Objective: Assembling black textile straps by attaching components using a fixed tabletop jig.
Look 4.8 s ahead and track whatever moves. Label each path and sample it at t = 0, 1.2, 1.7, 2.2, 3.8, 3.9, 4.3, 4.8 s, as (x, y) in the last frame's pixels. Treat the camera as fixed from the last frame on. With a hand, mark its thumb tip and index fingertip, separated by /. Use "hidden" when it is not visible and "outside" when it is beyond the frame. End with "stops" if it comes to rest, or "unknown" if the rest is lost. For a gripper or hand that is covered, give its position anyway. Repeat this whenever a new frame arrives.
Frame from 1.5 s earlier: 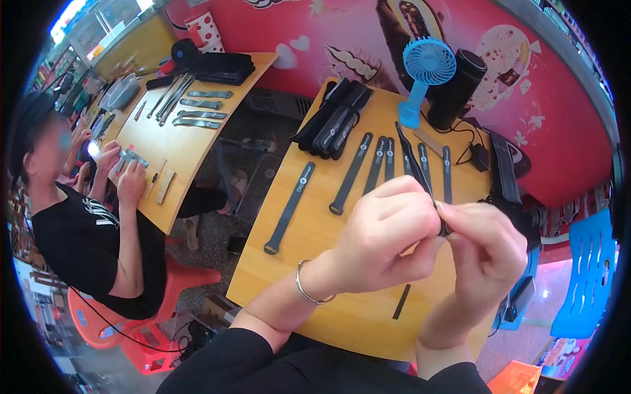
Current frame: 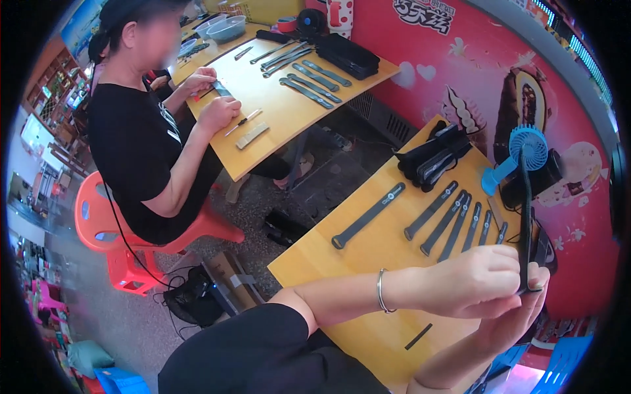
black strap with white logo and buckle: (525, 231) outside (303, 344) (212, 332) (206, 300) (203, 299) (196, 294) (191, 293)
black strap with white logo and buckle: hidden outside (363, 362) (274, 371) (263, 363) (263, 361) (263, 368) (264, 371)
left hand: (516, 303)/(492, 294) outside (222, 339)/(245, 350) (186, 335)/(218, 329) (164, 283)/(215, 287) (160, 285)/(212, 287) (149, 285)/(204, 286) (142, 283)/(197, 283)
right hand: (540, 290)/(527, 290) outside (407, 339)/(416, 314) (357, 280)/(381, 257) (372, 289)/(371, 272) (377, 286)/(374, 271) (373, 276)/(367, 263) (373, 282)/(373, 268)

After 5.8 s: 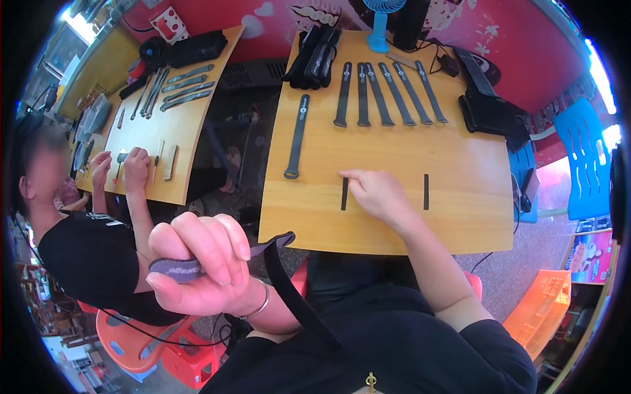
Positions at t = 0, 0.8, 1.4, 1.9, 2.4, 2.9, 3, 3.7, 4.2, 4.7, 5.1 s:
black strap with white logo and buckle: (181, 269) (176, 271) (181, 274) (189, 286) (200, 288) (311, 268) (326, 263) (307, 284) (300, 260) (299, 249) (345, 265)
black strap with white logo and buckle: (295, 300) (297, 301) (310, 297) (323, 287) (331, 302) (412, 315) (401, 303) (535, 143) (405, 180) (493, 181) (495, 183)
left hand: (137, 281)/(187, 263) (130, 281)/(181, 266) (138, 291)/(187, 267) (154, 311)/(197, 274) (155, 312)/(208, 281) (262, 234)/(304, 246) (283, 230)/(322, 243) (256, 232)/(258, 236) (328, 243)/(326, 237) (278, 223)/(326, 225) (324, 214)/(366, 200)
right hand: (357, 176)/(347, 170) (344, 186)/(333, 179) (364, 195)/(347, 180) (348, 217)/(336, 194) (356, 215)/(346, 192) (377, 267)/(372, 262) (383, 264)/(370, 271) (547, 138)/(540, 133) (411, 170)/(408, 151) (497, 172)/(498, 162) (501, 173)/(503, 166)

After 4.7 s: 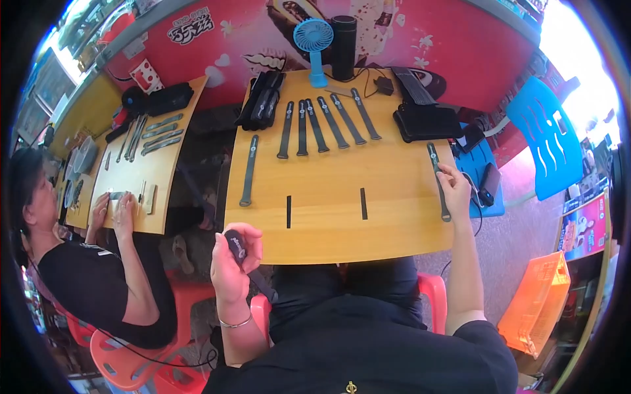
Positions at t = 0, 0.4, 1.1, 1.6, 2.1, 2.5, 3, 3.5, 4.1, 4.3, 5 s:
black strap with white logo and buckle: (238, 251) (277, 265) (298, 232) (304, 236) (307, 242) (305, 241) (305, 243) (311, 241) (314, 232) (316, 226) (320, 223)
left hand: (219, 230)/(258, 233) (253, 224)/(289, 212) (303, 237)/(298, 207) (305, 241)/(300, 213) (309, 245)/(302, 220) (323, 250)/(301, 247) (322, 257)/(314, 257) (320, 257)/(321, 253) (326, 255)/(319, 252) (325, 254)/(317, 253) (325, 242)/(319, 244)
right hand: (440, 174)/(441, 164) (441, 173)/(441, 166) (310, 231)/(306, 218) (317, 235)/(310, 226) (317, 239)/(308, 228) (335, 240)/(331, 233) (325, 256)/(316, 251) (329, 256)/(323, 248) (325, 258)/(322, 251) (322, 258)/(321, 251) (323, 245)/(327, 235)

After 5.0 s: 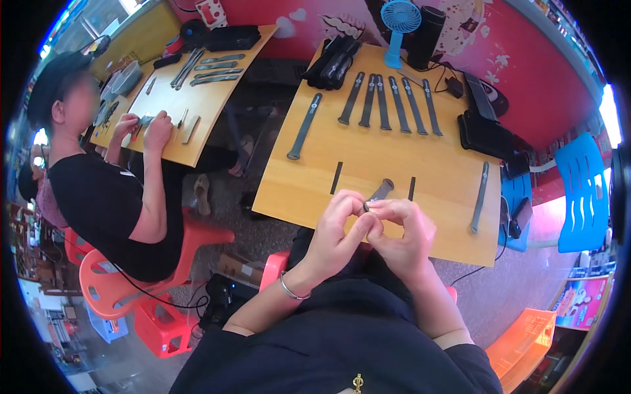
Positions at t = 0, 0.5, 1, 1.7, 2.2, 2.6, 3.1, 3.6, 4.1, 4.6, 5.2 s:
black strap with white logo and buckle: (376, 196) (378, 201) (382, 206) (365, 217) (371, 205) (365, 214) (329, 219) (364, 218) (388, 221) (392, 176) (258, 190)
black strap with white logo and buckle: hidden hidden hidden hidden hidden (406, 197) (402, 204) (398, 212) (394, 219) (468, 182) (548, 270)
left hand: (374, 217)/(365, 217) (372, 216)/(365, 215) (372, 217)/(366, 220) (376, 237)/(367, 240) (367, 227)/(364, 230) (341, 213)/(345, 227) (272, 188)/(276, 214) (335, 179)/(346, 203) (383, 222)/(377, 235) (311, 167)/(320, 179) (223, 149)/(225, 175)
right hand: (371, 219)/(383, 210) (375, 220)/(388, 211) (381, 219)/(394, 215) (375, 251)/(387, 237) (378, 230)/(377, 211) (435, 181)/(444, 176) (375, 228)/(375, 169) (365, 228)/(374, 208) (405, 219)/(410, 212) (511, 185)/(508, 186) (583, 256)/(578, 255)

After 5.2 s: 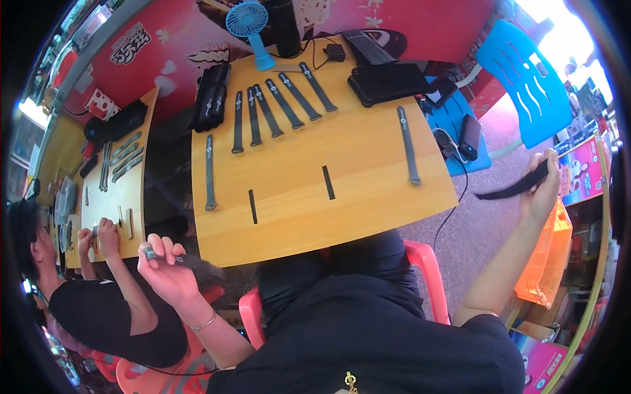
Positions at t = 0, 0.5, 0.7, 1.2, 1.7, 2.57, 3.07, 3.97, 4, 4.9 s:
black strap with white logo and buckle: (185, 261) (203, 261) (197, 242) (211, 239) (256, 245) (287, 217) (287, 199) (288, 183) stops
black strap with white logo and buckle: (518, 186) (478, 197) (445, 181) (438, 179) (433, 170) stops
left hand: (142, 244)/(156, 263) (174, 236)/(187, 256) (192, 234)/(196, 248) (211, 230)/(209, 243) (241, 217)/(249, 233) (270, 211)/(279, 214) (252, 211)/(250, 206) (246, 192)/(246, 188) stops
right hand: (554, 150)/(547, 152) (510, 157)/(507, 135) (477, 170)/(476, 130) (441, 151)/(439, 140) (437, 125)/(441, 107) (318, 172)/(323, 169) (338, 173)/(336, 166) (339, 166)/(339, 159) stops

